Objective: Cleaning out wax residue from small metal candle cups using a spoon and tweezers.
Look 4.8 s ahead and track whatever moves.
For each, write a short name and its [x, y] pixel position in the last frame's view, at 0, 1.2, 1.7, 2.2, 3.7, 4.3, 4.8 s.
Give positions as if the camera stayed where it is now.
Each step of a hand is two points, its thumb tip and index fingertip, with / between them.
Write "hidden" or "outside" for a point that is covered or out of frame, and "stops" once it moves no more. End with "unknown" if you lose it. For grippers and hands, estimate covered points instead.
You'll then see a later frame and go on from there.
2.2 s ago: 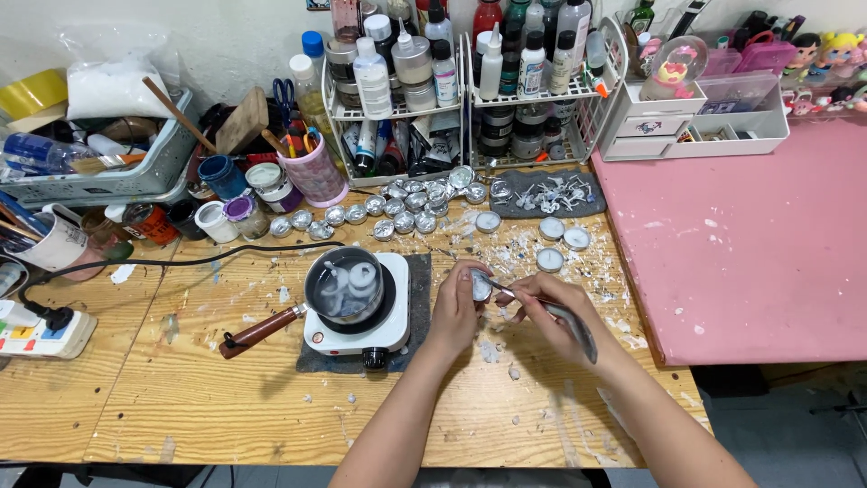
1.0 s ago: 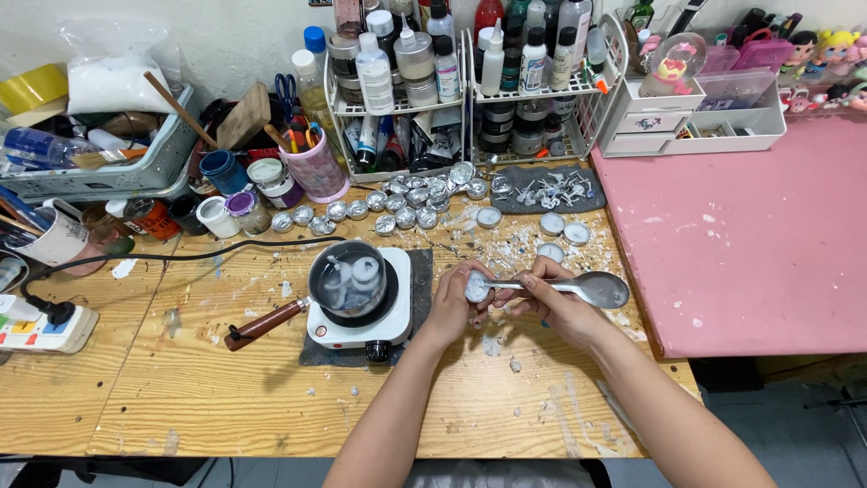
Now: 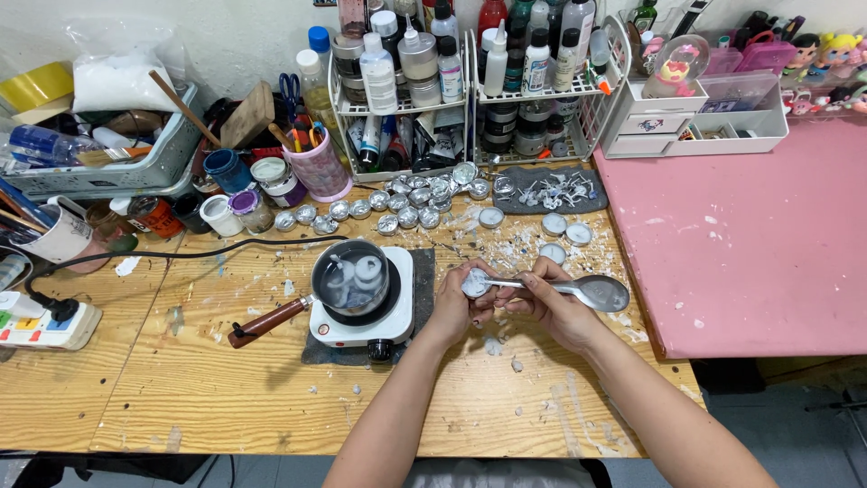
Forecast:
metal spoon: [558, 286] [596, 273] [578, 286] [542, 326] [562, 284] [571, 279] [602, 268]
tealight candle in metal cup: [475, 283] [506, 276] [499, 267] [482, 265] [512, 281] [519, 287] [504, 273]
left hand: [463, 263]/[491, 278] [494, 269]/[514, 260] [486, 262]/[504, 252] [460, 253]/[495, 249] [504, 271]/[518, 266] [512, 278]/[518, 272] [491, 261]/[511, 256]
right hand: [533, 277]/[533, 285] [585, 253]/[560, 252] [586, 268]/[545, 263] [528, 321]/[518, 300] [529, 283]/[550, 288] [533, 281]/[557, 284] [579, 257]/[568, 265]

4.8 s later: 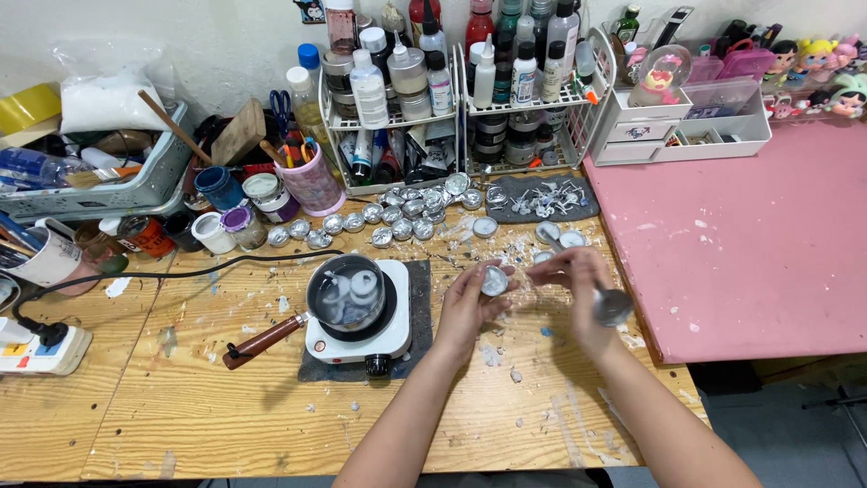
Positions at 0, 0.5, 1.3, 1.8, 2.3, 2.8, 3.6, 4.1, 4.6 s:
metal spoon: [588, 274] [550, 297] [558, 293] [540, 300] [545, 292] [546, 298] [522, 293] stops
left hand: [480, 269]/[499, 264] [455, 264]/[491, 260] [457, 265]/[495, 271] [458, 268]/[492, 265] [466, 271]/[493, 267] [482, 271]/[484, 273] [485, 277]/[492, 271] [496, 281]/[496, 273] [500, 281]/[498, 278]
right hand: [565, 263]/[555, 271] [534, 295]/[529, 287] [562, 280]/[534, 283] [533, 292]/[520, 290] [533, 281]/[513, 292] [536, 289]/[526, 287] [532, 303]/[514, 273] [518, 300]/[512, 282] [521, 292]/[514, 278]

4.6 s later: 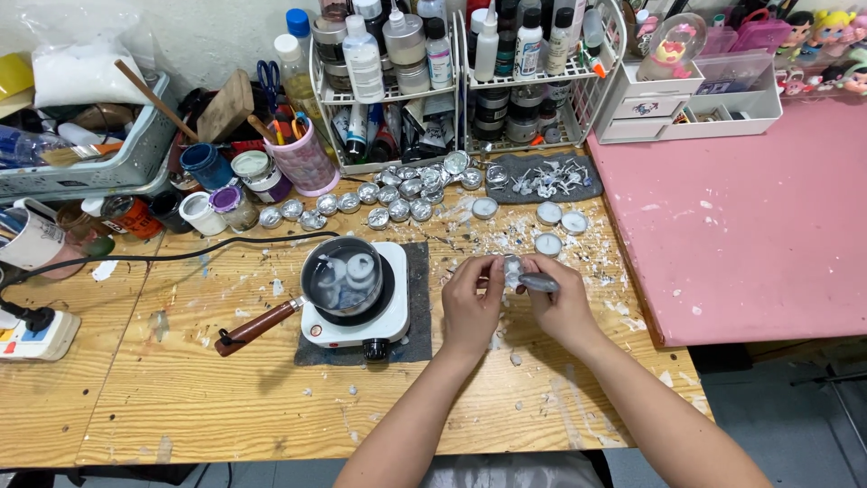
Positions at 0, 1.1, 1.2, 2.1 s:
metal spoon: [531, 281] [554, 264] [555, 262] [555, 281]
tealight candle in metal cup: [512, 271] [512, 266] [511, 266] [483, 267]
left hand: [504, 265]/[502, 262] [499, 265]/[502, 261] [497, 263]/[502, 261] [462, 246]/[501, 249]

